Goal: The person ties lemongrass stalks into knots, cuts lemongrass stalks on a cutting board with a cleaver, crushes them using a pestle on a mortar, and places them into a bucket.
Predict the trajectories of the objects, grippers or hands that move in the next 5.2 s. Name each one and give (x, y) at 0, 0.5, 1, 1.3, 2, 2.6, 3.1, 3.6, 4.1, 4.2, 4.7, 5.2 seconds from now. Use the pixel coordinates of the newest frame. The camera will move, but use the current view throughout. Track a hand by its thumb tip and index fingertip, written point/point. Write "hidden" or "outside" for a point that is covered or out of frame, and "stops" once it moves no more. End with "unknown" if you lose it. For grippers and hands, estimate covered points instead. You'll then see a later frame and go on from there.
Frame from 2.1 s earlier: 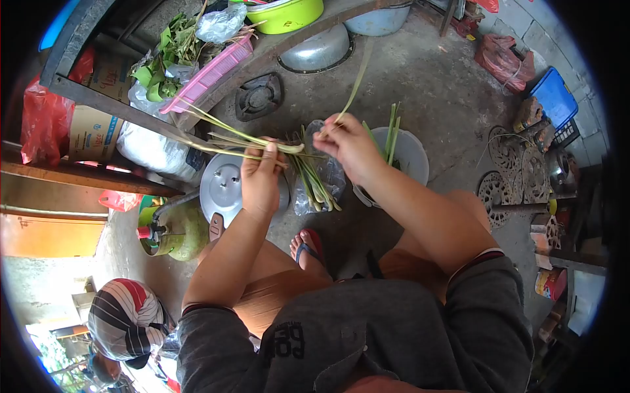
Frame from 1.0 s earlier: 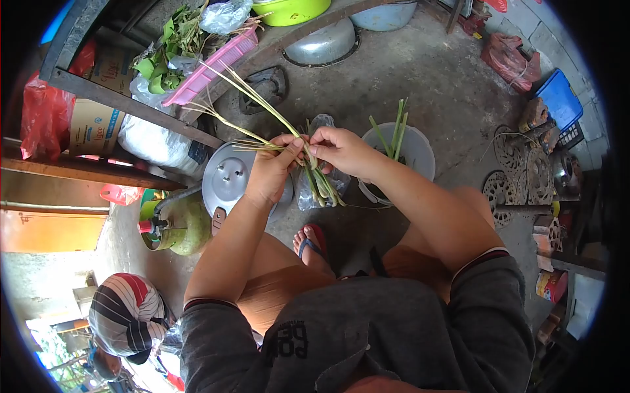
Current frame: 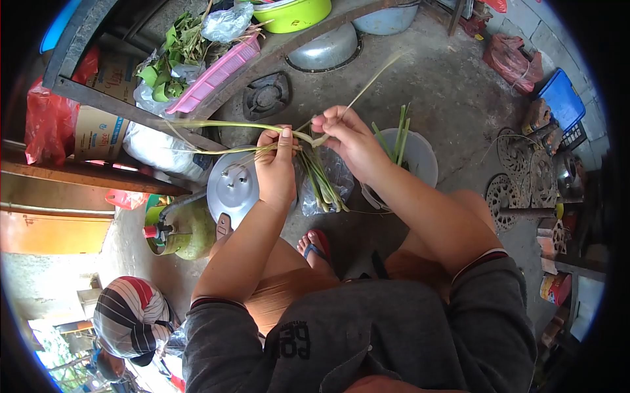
bunch of thin lemongrass stalks: (264, 132) (265, 129) (268, 119) (258, 128) (231, 119) (295, 133) (296, 129) (274, 127) (244, 119) (246, 122) (260, 126) (265, 128)
dry lemongrass leaf strip: (356, 98) (356, 89) (336, 124) hidden hidden hidden hidden hidden hidden hidden hidden hidden
left hand: (282, 129)/(283, 128) (283, 125)/(285, 126) (272, 115)/(279, 115) (259, 124)/(264, 127) (224, 116)/(226, 112) (316, 137)/(314, 136) (320, 136)/(322, 136) (301, 126)/(306, 128) (264, 121)/(271, 120) (270, 125)/(277, 124) (297, 133)/(304, 131) (294, 134)/(301, 132)
right hand: (331, 114)/(326, 117) (338, 108)/(328, 131) (326, 152)/(323, 152) (337, 165)/(329, 140) (345, 132)/(335, 137) (328, 145)/(326, 149) (330, 152)/(324, 153) (328, 149)/(331, 142) (317, 160)/(314, 143) (314, 154)/(306, 140) (319, 145)/(315, 136) (309, 155)/(313, 143)

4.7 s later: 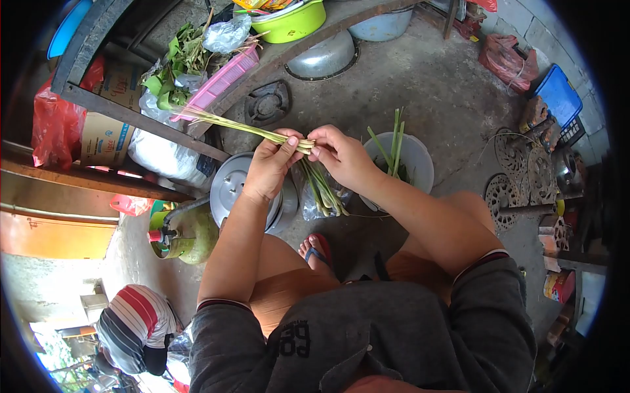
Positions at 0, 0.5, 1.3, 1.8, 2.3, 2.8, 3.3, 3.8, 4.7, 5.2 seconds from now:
bunch of thin lemongrass stalks: (259, 132) (263, 134) (317, 144) (349, 151) (344, 155) (345, 166) (353, 142) (354, 162) (337, 166) (343, 166)
left hand: (293, 137)/(300, 135) (290, 139)/(297, 137) (338, 192)/(343, 194) (312, 137)/(334, 139) (313, 131)/(324, 136) (340, 175)/(342, 173) (335, 157)/(337, 152) (348, 164)/(348, 152) (338, 167)/(336, 163) (336, 157)/(338, 168)
right hand: (315, 149)/(310, 140) (305, 159)/(309, 147) (313, 166)/(311, 160) (341, 152)/(335, 147) (344, 172)/(342, 166) (348, 173)/(343, 165) (347, 137)/(348, 145) (353, 153)/(346, 165) (346, 165)/(348, 179) (348, 172)/(339, 170)

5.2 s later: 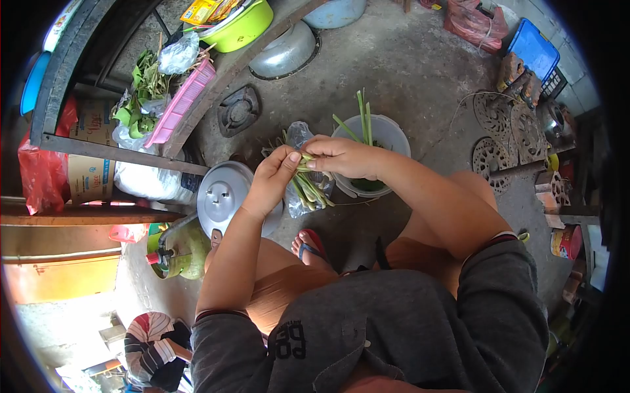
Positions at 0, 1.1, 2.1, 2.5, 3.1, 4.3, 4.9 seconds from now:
bunch of thin lemongrass stalks: (304, 160) (305, 167) (312, 165) (304, 169) (310, 169) (316, 164) (331, 168)
left hand: (294, 152)/(301, 163) (296, 159)/(299, 159) (300, 154)/(313, 156) (292, 154)/(309, 155) (298, 157)/(312, 154) (310, 151)/(325, 152) (331, 157)/(337, 165)
right hand: (309, 165)/(302, 165) (310, 165)/(295, 159) (318, 165)/(311, 151) (310, 165)/(303, 156) (310, 152)/(301, 149) (315, 126)/(301, 139) (314, 106)/(305, 108)

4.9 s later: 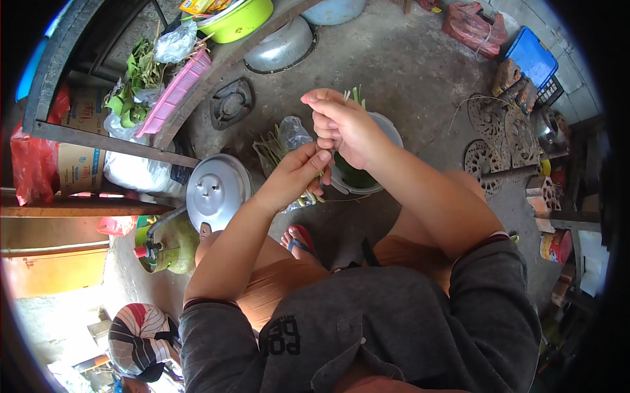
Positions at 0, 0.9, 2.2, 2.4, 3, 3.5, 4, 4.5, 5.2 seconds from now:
bunch of thin lemongrass stalks: (326, 162) (269, 124) (290, 155) (296, 163) (587, 164) hidden hidden hidden hidden
translucent white plastic bucket: (364, 154) (364, 154) (416, 194) (570, 270) hidden hidden hidden hidden hidden
left hand: (326, 151)/(331, 159) (271, 133)/(278, 145) (278, 223)/(279, 227) (274, 180)/(266, 181) (587, 164)/(578, 160) unknown
right hand: (312, 98)/(303, 100) (366, 74)/(367, 71) (456, 238)/(449, 245) (559, 318)/(544, 310) unknown

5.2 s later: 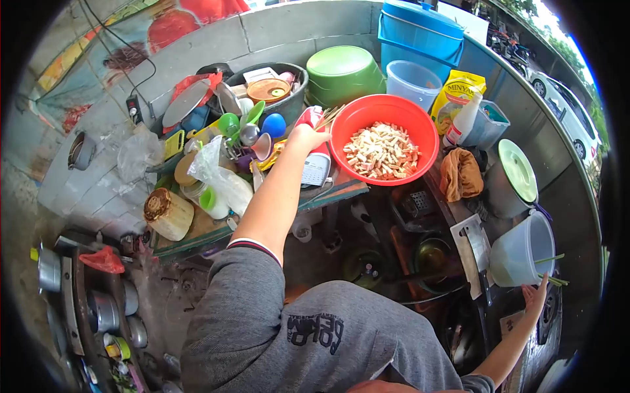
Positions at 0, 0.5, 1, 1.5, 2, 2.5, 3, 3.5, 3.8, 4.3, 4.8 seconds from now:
bunch of thin lemongrass stalks: (323, 122) (290, 129) (164, 223) (78, 232) (90, 181) (140, 134) (143, 126) (127, 123) (256, 195) (345, 235) (401, 248)
red hand mixer: (314, 147) (297, 135) (213, 197) (93, 221) (103, 169) (156, 144) (160, 140) (150, 139) stops
black-handled cleaver: (478, 251) (478, 251) (478, 251) (478, 251) (478, 251) (478, 251) (478, 251) (478, 251) (478, 248) (476, 246) (488, 263)
left hand: (330, 136)/(311, 136) (296, 134)/(288, 130) (174, 224)/(175, 202) (83, 232)/(80, 222) (92, 180)/(89, 169) (141, 138)/(141, 139) (150, 124)/(147, 130) (130, 115)/(135, 110) (263, 189)/(269, 195) (346, 231)/(353, 234) (405, 244)/(408, 251)
right hand: (548, 270)/(537, 278) (548, 278)/(550, 285) (551, 231)/(559, 219) unknown

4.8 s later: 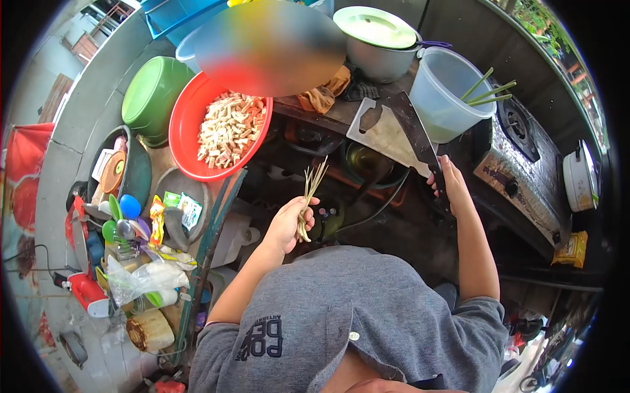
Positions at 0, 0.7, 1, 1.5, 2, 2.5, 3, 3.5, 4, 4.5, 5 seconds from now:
bunch of thin lemongrass stalks: (305, 206) (381, 133) (381, 138) (388, 132) (388, 130) (382, 137) (383, 132) (397, 145) (367, 141) (333, 183) (205, 260)
black-handled cleaver: (414, 134) (408, 138) (408, 140) (406, 134) (399, 123) (411, 118) (404, 124) (401, 118) (421, 113) (393, 118) (337, 140)
left hand: (306, 200)/(315, 202) (384, 133)/(380, 135) (383, 133)/(384, 138) (390, 134)/(386, 132) (388, 135)/(385, 134) (383, 133)/(382, 139) (385, 133)/(382, 136) (397, 143)/(393, 142) (362, 127)/(365, 122) (326, 166)/(327, 162) (207, 252)/(200, 253)
right hand: (443, 156)/(431, 160) (425, 183)/(432, 168) (428, 175)/(431, 163) (424, 167)/(430, 166) (414, 157)/(420, 157) (425, 152)/(431, 149) (414, 157)/(421, 156) (411, 156)/(416, 155) (428, 149)/(431, 133) (416, 151)/(413, 132) (240, 219)/(220, 206)

